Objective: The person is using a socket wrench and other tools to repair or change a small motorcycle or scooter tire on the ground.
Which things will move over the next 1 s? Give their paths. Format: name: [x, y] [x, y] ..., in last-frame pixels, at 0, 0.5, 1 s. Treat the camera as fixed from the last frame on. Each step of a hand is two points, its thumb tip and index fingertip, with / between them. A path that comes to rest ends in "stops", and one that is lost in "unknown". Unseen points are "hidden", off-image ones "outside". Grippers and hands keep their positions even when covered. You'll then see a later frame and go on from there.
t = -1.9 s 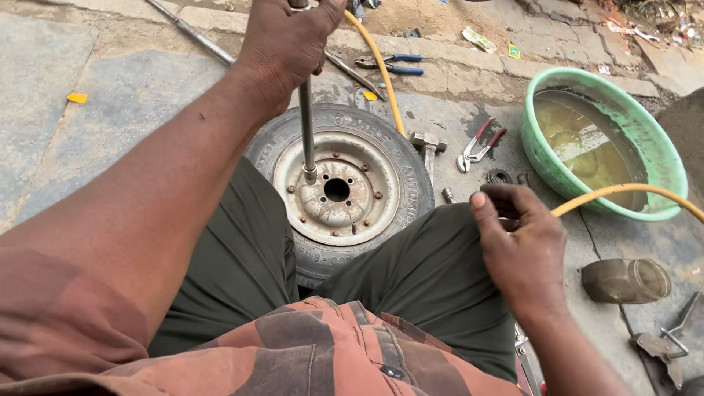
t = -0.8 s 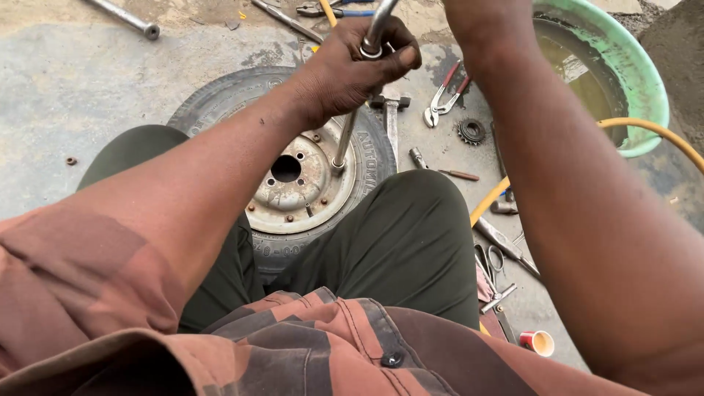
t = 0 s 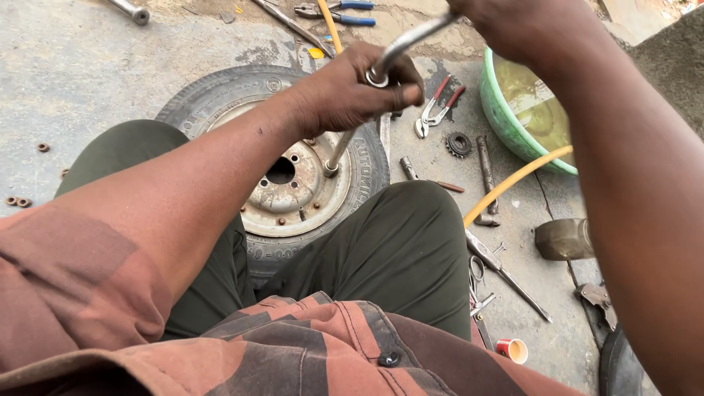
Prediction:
L-shaped steel socket wrench: [380, 75] [359, 84] [417, 57]
left hand: [424, 96]/[415, 97] [411, 52]/[409, 58] [419, 73]/[415, 65]
right hand: [473, 10]/[486, 12] [291, 263]/[281, 171] outside

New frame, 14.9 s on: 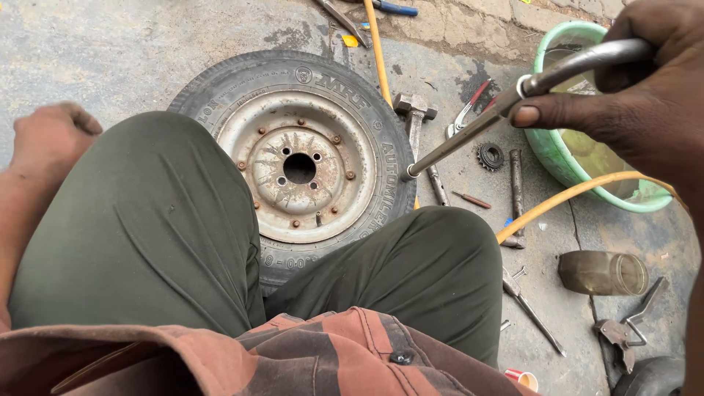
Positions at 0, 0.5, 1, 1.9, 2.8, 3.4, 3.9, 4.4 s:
L-shaped steel socket wrench: [517, 95] [532, 112] [562, 110] [559, 107] [558, 106] [417, 6] [467, 5] outside
left hand: [111, 134]/[88, 133] [322, 127]/[307, 119] [315, 118]/[310, 117] [319, 120]/[301, 121] [320, 117]/[299, 111] outside outside outside
right hand: [535, 107]/[600, 92] [514, 150]/[593, 124] [513, 144]/[600, 121] [522, 141]/[606, 117] [517, 141]/[597, 115] [401, 33]/[466, 18] [490, 31]/[499, 60] outside

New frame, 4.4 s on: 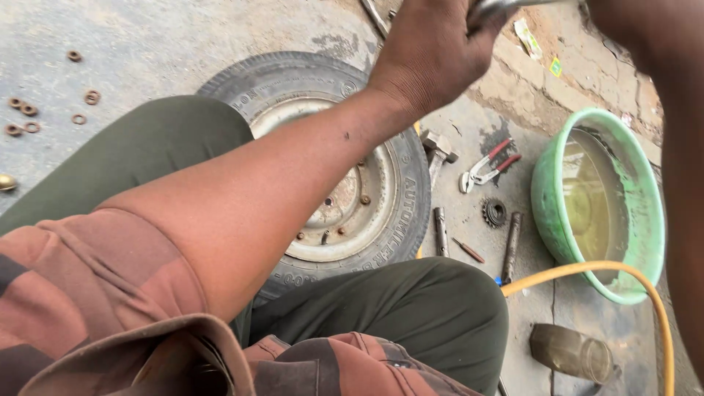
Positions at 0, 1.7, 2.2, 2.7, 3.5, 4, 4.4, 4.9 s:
L-shaped steel socket wrench: [489, 8] [443, 31] [505, 68] [543, 90] [605, 192] [594, 189] [595, 189] [600, 188]
right hand: outside/[633, 34] [503, 88]/[512, 70] unknown

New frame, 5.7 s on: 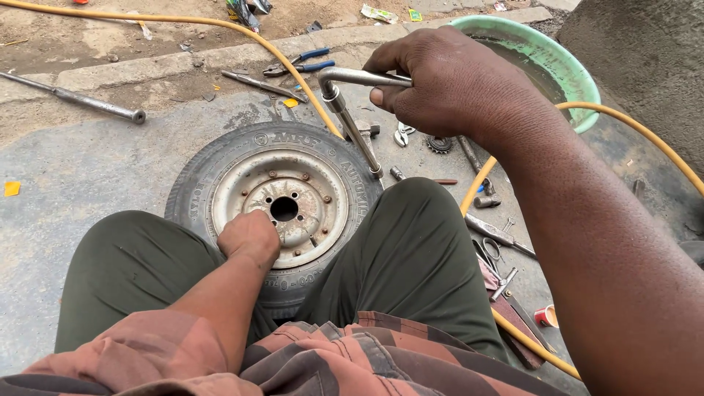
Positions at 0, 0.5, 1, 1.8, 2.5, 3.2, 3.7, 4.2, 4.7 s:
left hand: [258, 227]/[259, 227] [260, 242]/[257, 232] [257, 237]/[259, 235] [257, 239]/[258, 233] [259, 244]/[259, 238] [257, 240]/[256, 236] [287, 227]/[286, 228] [290, 237]/[298, 233] [281, 239]/[294, 233]
right hand: [376, 95]/[376, 70] [382, 90]/[382, 66] [381, 97]/[382, 74] [384, 96]/[384, 74] [391, 98]/[392, 75] [388, 98]/[388, 77] [382, 97]/[382, 73] stops

